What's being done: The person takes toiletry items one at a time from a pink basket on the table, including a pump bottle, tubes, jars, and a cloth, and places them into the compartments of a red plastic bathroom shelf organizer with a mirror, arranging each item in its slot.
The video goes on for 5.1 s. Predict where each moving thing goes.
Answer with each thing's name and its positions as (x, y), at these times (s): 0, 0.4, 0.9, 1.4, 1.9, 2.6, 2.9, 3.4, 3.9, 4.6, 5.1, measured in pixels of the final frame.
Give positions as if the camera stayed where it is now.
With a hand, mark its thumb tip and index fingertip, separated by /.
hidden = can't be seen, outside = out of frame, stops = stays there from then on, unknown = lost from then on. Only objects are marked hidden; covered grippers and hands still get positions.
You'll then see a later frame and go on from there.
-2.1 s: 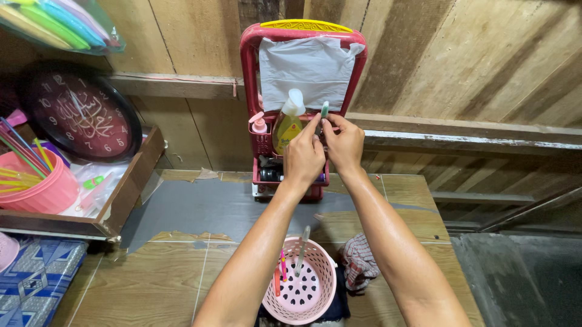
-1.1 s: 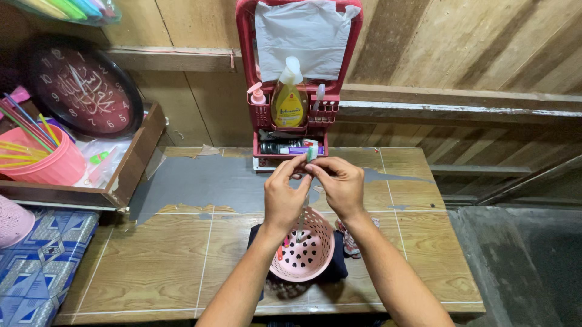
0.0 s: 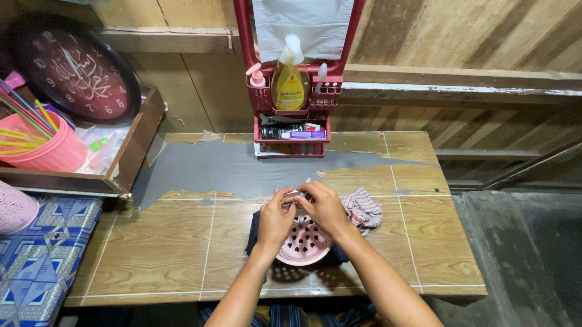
green toothbrush: (299, 214) (300, 214) (301, 209) (290, 194) stops
pale lilac toothbrush: (320, 79) (320, 79) (320, 79) (320, 79) (320, 79) (325, 74) (327, 72) (321, 127) (311, 185) (311, 205) (313, 202)
left hand: (294, 205)/(292, 189) (295, 202)/(292, 188) (294, 197)/(290, 184) (300, 163)/(297, 152) (321, 103)/(313, 84) (326, 93)/(320, 74) (325, 90)/(320, 71) (314, 130)/(317, 120) (311, 180)/(307, 167) (313, 201)/(307, 191) (312, 198)/(308, 192)
right hand: (298, 197)/(299, 188) (297, 194)/(299, 185) (299, 192)/(302, 182) (317, 156)/(320, 148) (328, 93)/(331, 81) (325, 78)/(326, 72) (328, 74)/(330, 70) (322, 124)/(323, 122) (312, 183)/(314, 176) (313, 203)/(316, 195) (314, 202)/(318, 197)

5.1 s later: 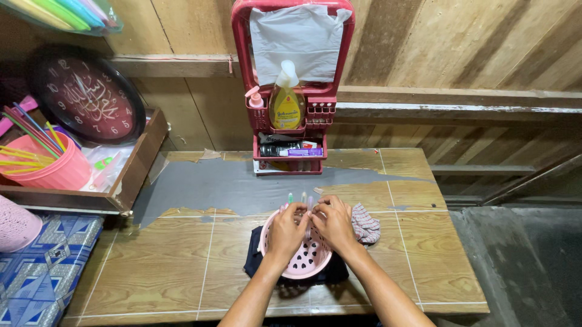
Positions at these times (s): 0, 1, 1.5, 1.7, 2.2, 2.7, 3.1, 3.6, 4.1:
pale lilac toothbrush: (309, 216) (296, 207) stops
yellow baby shampoo bottle: (286, 104) (286, 104) (286, 103) (287, 103) (289, 100) (288, 116) (292, 182) (297, 237) (294, 241)
left hand: (309, 213)/(305, 207) (276, 149)/(270, 141) (283, 113)/(269, 92) (283, 110)/(270, 89) (287, 99)/(275, 84) (287, 116)/(269, 98) (290, 181)/(273, 164) (294, 239)/(279, 221) (292, 244)/(280, 225)
right hand: (312, 217)/(315, 212) (314, 161)/(320, 150) (295, 108)/(307, 85) (291, 107)/(300, 85) (294, 101)/(301, 80) (293, 114)/(302, 89) (296, 179)/(304, 154) (300, 237)/(304, 210) (298, 243)/(302, 216)

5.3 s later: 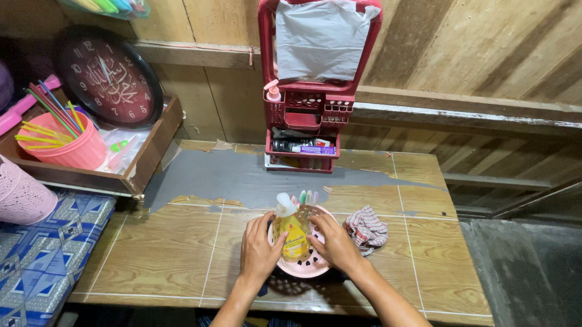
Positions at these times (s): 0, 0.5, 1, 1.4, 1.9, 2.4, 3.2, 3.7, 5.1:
small purple tube: (315, 150) (315, 150) (315, 150) (315, 150) (312, 146) (312, 145) (312, 158) (297, 211) (286, 251)
left hand: (285, 234)/(271, 213) (279, 230)/(268, 213) (255, 197)/(257, 190) (287, 158)/(286, 150) (300, 152)/(299, 139) (298, 151)/(301, 141) (294, 160)/(298, 148) (287, 203)/(290, 190) (265, 240)/(261, 229)
right hand: (308, 238)/(310, 219) (308, 234)/(309, 218) (321, 210)/(321, 202) (334, 159)/(337, 151) (323, 150)/(324, 142) (326, 148)/(326, 139) (328, 163)/(333, 157) (308, 225)/(309, 219) (295, 251)/(293, 247)

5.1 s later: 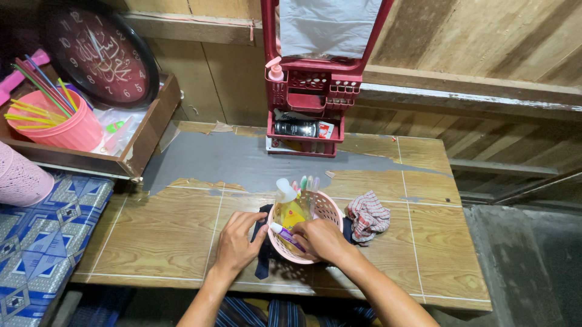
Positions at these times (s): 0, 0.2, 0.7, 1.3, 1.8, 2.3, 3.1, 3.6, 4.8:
black face wash tube: (296, 129) (296, 129) (296, 129) (299, 127) (298, 126) (300, 128) (304, 146) (297, 207) (294, 234)
left hand: (266, 226)/(263, 215) (264, 217)/(263, 209) (262, 178)/(262, 174) (285, 137)/(283, 116) (281, 133)/(281, 112) (283, 132)/(285, 120) (291, 141)/(288, 121) (295, 204)/(292, 186) (294, 234)/(291, 215)
right hand: (296, 237)/(294, 233) (296, 236)/(294, 232) (316, 197)/(314, 195) (319, 131)/(320, 119) (314, 123)/(317, 117) (315, 126)/(313, 121) (331, 155)/(328, 150) (312, 219)/(313, 210) (306, 237)/(306, 221)

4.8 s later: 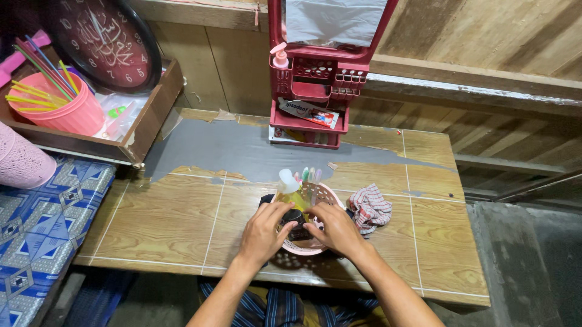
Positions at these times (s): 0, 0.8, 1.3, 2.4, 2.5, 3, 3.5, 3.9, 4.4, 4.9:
black face wash tube: (295, 224) (305, 224) stops
Pepsodent toothpaste tube: (308, 113) (308, 113) (308, 113) (307, 110) (308, 111) (313, 112) (307, 134) (308, 145) (304, 200) (295, 227)
left hand: (295, 225)/(292, 206) (289, 216)/(287, 205) (262, 171)/(263, 168) (287, 116)/(290, 106) (288, 116)/(290, 106) (290, 112)/(286, 107) (282, 113)/(284, 123) (289, 123)/(289, 121) (297, 192)/(297, 183) (283, 223)/(285, 214)
right hand: (306, 227)/(307, 212) (309, 221)/(311, 207) (323, 193)/(323, 185) (332, 116)/(335, 110) (330, 117)/(334, 111) (329, 109)/(325, 116) (332, 144)/(326, 145) (333, 175)/(328, 171) (310, 225)/(316, 221) (298, 239)/(300, 229)

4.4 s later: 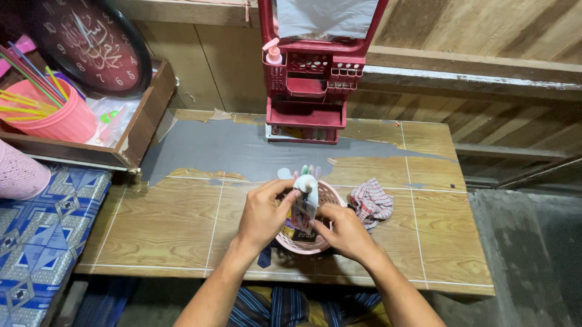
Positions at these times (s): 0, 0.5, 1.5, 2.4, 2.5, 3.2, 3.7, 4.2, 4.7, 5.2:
Pepsodent toothpaste tube: (305, 200) (297, 227) (293, 233) (290, 247) stops
left hand: (297, 193)/(297, 183) (284, 224)/(286, 215) (279, 233)/(283, 223) (277, 249)/(279, 242) (275, 250)/(279, 243) (260, 223)/(268, 215) (280, 158)/(282, 152) (297, 141)/(299, 129) stops
right hand: (312, 224)/(318, 220) (300, 239)/(302, 229) (298, 241)/(298, 230) (302, 257)/(297, 245) (302, 259)/(296, 247) (313, 238)/(312, 226) (335, 155)/(333, 148) (306, 133)/(316, 134) (303, 129)/(309, 128) (299, 128)/(305, 123)

